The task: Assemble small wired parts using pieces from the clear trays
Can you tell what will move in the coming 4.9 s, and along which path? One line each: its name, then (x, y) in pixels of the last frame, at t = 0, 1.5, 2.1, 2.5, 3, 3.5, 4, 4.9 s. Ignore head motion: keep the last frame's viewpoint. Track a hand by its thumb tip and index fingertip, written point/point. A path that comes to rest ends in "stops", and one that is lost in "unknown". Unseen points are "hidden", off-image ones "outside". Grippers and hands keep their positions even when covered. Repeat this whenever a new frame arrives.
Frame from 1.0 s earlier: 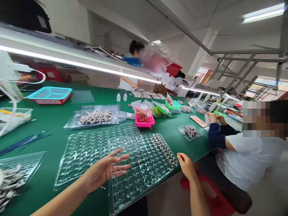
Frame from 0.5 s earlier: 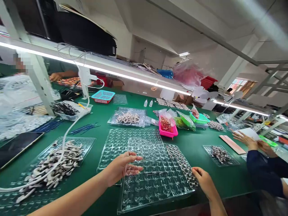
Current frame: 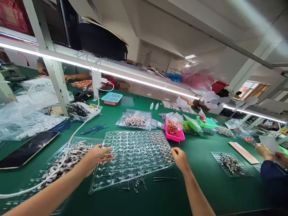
clear plastic tray with rows of small parts: (134, 156) (136, 146) stops
small white plastic piece: hidden hidden hidden hidden hidden (163, 158) (137, 161) (148, 170)
small wired component: hidden hidden hidden hidden (155, 182) (158, 182) (170, 167) (152, 178)
left hand: (111, 149)/(107, 146) (130, 186)/(134, 178) (131, 189)/(139, 182) (138, 182)/(145, 179) (161, 162)/(161, 163) (161, 157)/(162, 160) (139, 162)/(137, 161) (150, 170)/(149, 172)
right hand: (172, 150)/(170, 151) (155, 180)/(151, 177) (150, 179)/(148, 182) (155, 179)/(153, 183) (159, 186)/(157, 184) (162, 186)/(160, 181) (172, 169)/(170, 168) (154, 182)/(155, 177)

